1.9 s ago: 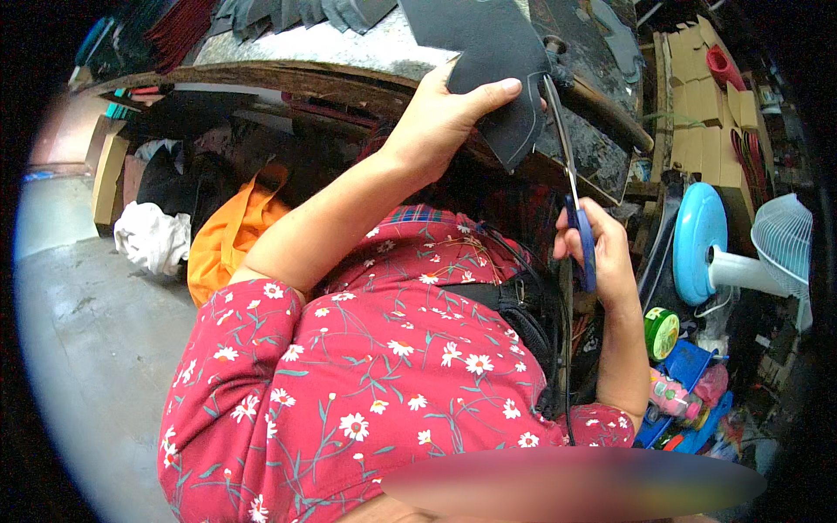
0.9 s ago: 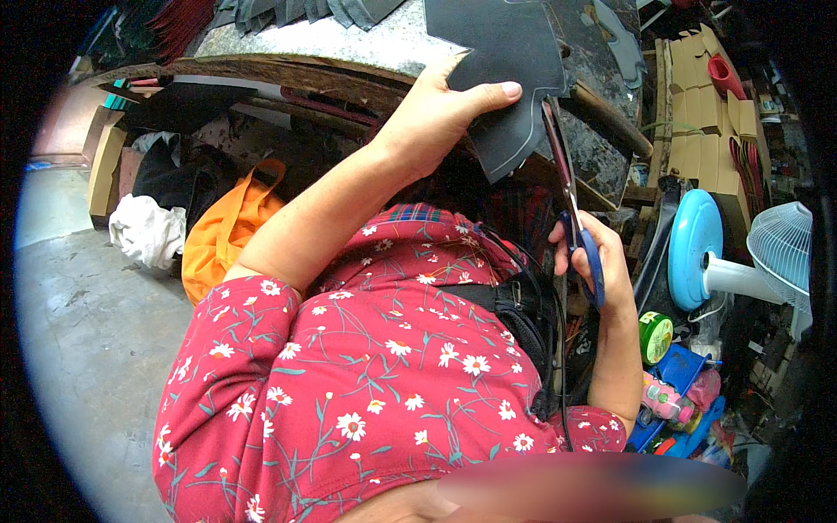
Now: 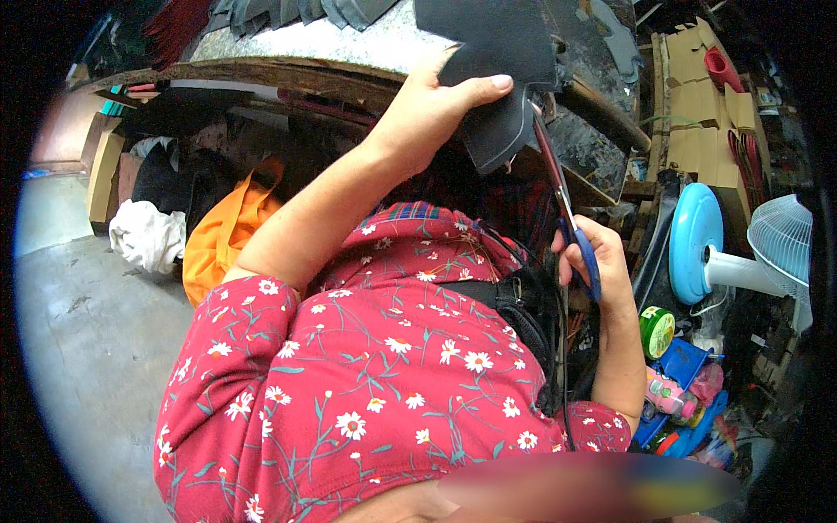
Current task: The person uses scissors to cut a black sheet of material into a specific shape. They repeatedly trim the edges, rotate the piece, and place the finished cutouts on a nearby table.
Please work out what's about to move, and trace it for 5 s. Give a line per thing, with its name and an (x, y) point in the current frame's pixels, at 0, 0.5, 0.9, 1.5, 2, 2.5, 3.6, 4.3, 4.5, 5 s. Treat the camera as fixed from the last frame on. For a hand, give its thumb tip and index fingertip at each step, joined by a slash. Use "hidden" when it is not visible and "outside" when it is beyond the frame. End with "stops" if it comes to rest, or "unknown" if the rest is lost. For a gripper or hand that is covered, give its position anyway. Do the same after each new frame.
blue-handled scissors: (566, 209) (581, 177) (581, 174) (597, 167) (598, 195) (594, 205) (589, 209) (588, 210) (589, 201) (611, 201)
black leather cutout: (497, 59) (514, 75) (513, 79) (506, 74) (508, 84) (501, 77) (498, 83) (505, 91) (515, 97) (521, 124)
left hand: (508, 80)/(508, 65) (530, 111)/(528, 96) (530, 112)/(530, 107) (530, 124)/(534, 114) (470, 104)/(481, 62) (453, 99)/(473, 62) (446, 97)/(474, 61) (461, 106)/(495, 75) (479, 116)/(506, 77) (488, 124)/(507, 91)
right hand: (566, 246)/(555, 243) (581, 212)/(551, 198) (603, 218)/(547, 207) (612, 195)/(566, 207) (601, 238)/(582, 237) (586, 250)/(583, 248) (585, 253)/(587, 254) (618, 259)/(569, 257) (618, 249)/(567, 254) (627, 238)/(586, 239)

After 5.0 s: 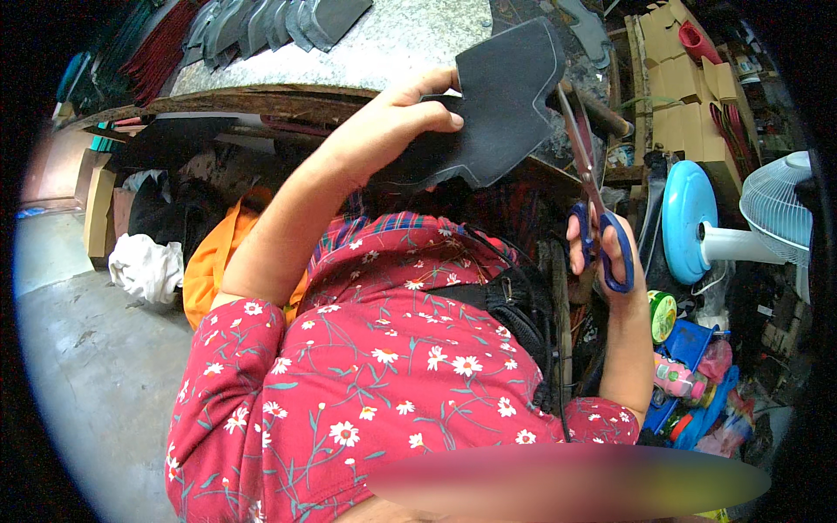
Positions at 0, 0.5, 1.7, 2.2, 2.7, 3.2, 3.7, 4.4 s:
blue-handled scissors: (591, 190) (577, 205) (543, 190) (548, 197) (545, 201) (553, 185) (630, 113) (635, 110)
black leather cutout: (490, 124) (461, 128) (456, 47) (461, 48) (462, 46) (447, 41) (489, 13) hidden
left hand: (456, 128)/(474, 93) (414, 65)/(447, 89) (473, 67)/(481, 61) (482, 77)/(485, 67) (480, 73)/(483, 64) (460, 64)/(460, 61) (473, 29)/(470, 3) outside
right hand: (610, 225)/(571, 231) (594, 250)/(569, 254) (540, 233)/(539, 234) (540, 241)/(544, 241) (534, 243)/(542, 243) (549, 223)/(557, 229) (617, 123)/(598, 123) (623, 120)/(597, 121)

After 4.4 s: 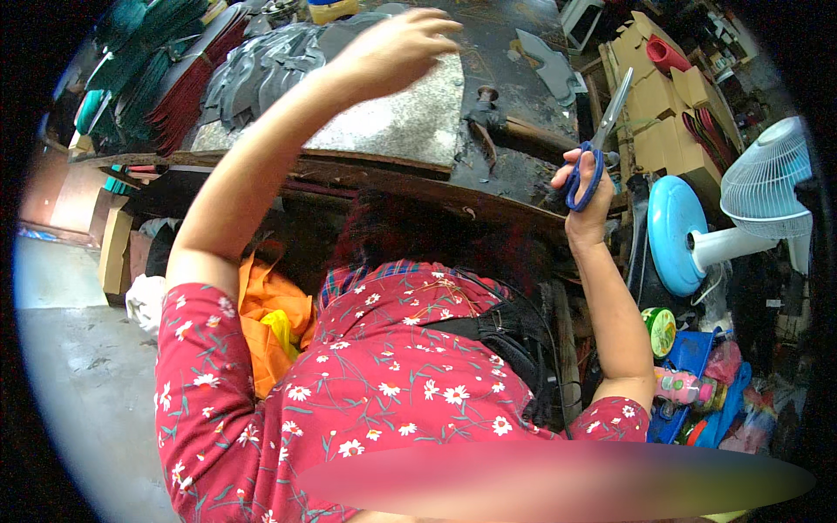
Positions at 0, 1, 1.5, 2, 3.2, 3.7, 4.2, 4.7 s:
blue-handled scissors: (599, 139) (595, 141) (635, 143) (596, 142) (531, 219) (531, 226) (532, 235) (537, 197)
black leather cutout: (552, 68) (540, 53) (532, 85) (513, 133) (425, 107) (428, 111) (431, 109) (447, 125)
left hand: (437, 58)/(455, 45) (556, 93)/(553, 85) (451, 36)/(461, 30) (443, 140)/(505, 126) (448, 128)/(451, 113) (453, 130)/(453, 116) (450, 129)/(453, 118) (467, 145)/(466, 132)
right hand: (588, 151)/(566, 156) (581, 152)/(561, 156) (600, 150)/(597, 140) (525, 198)/(538, 163) (525, 266)/(527, 262) (529, 272)/(528, 267) (527, 278)/(531, 274) (548, 238)/(518, 228)

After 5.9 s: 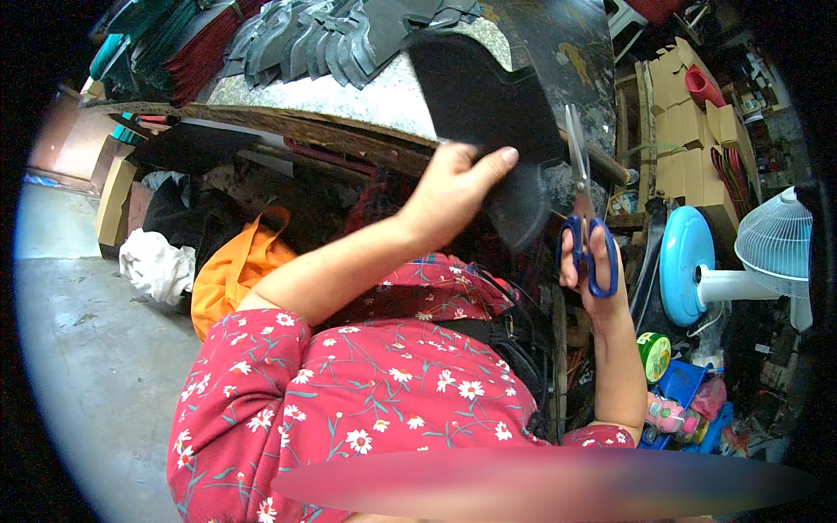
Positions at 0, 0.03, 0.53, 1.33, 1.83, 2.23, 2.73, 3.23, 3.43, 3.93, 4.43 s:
blue-handled scissors: (582, 203) (585, 207) (586, 237) (585, 243) (585, 241) (583, 240) (583, 240) (572, 237) (569, 235) (664, 164) (612, 186)
black leather cutout: (497, 118) (502, 121) (493, 131) (488, 130) (487, 131) (491, 134) (499, 149) (503, 158) (506, 162) (513, 169) (470, 94)
left hand: (520, 157)/(526, 154) (514, 154)/(519, 143) (469, 145)/(478, 123) (467, 143)/(441, 134) (472, 143)/(440, 138) (470, 145)/(463, 141) (471, 161)/(472, 155) (490, 177)/(501, 153) (501, 184)/(515, 159) (487, 152)/(538, 182) (492, 117)/(497, 123)
right hand: (604, 220)/(566, 236) (605, 232)/(566, 243) (586, 280)/(578, 279) (582, 285)/(580, 286) (591, 283)/(580, 286) (596, 285)/(574, 287) (621, 284)/(566, 291) (587, 278)/(558, 288) (581, 258)/(560, 279) (606, 190)/(614, 173) (577, 231)/(579, 223)

